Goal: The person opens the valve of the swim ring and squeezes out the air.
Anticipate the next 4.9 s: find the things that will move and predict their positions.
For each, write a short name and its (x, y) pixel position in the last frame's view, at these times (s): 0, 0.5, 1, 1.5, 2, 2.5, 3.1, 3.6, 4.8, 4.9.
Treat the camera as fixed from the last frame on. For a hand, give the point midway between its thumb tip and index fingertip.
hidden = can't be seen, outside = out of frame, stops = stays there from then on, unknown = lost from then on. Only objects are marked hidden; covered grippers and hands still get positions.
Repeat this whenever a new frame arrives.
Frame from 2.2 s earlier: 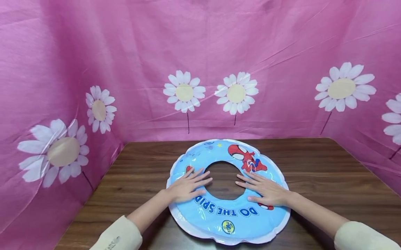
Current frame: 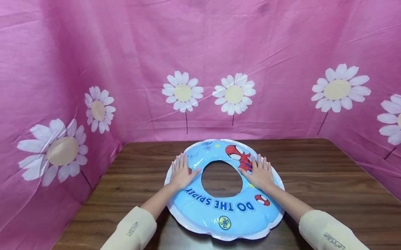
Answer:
left hand: (195, 162) (196, 165) (198, 161) (207, 154) (209, 155) unknown
right hand: (251, 164) (251, 165) (253, 161) (232, 152) (230, 155) (230, 156) (232, 155) (231, 173) (241, 193) (243, 190)

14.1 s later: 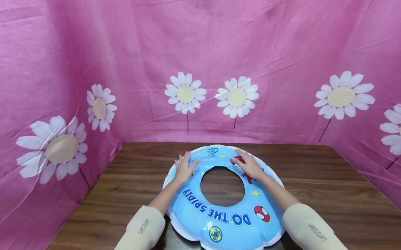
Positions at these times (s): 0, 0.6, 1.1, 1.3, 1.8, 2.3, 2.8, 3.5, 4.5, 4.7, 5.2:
left hand: (198, 157) (228, 232) (227, 239) (227, 239) (226, 233) (210, 208) unknown
right hand: (238, 157) (239, 214) (239, 220) (243, 215) (246, 214) (247, 213) (254, 187) (250, 180) (254, 173) (251, 165) (235, 155)

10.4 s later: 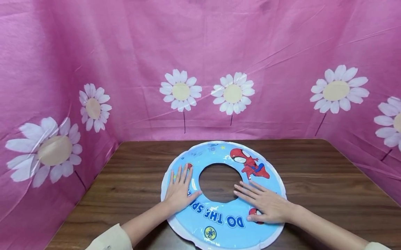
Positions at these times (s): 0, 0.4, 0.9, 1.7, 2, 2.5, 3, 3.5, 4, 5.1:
left hand: (200, 182) (204, 167) (205, 158) (204, 158) (204, 159) (204, 160) (205, 154) (229, 237) unknown
right hand: (246, 208) (242, 170) (235, 157) unknown

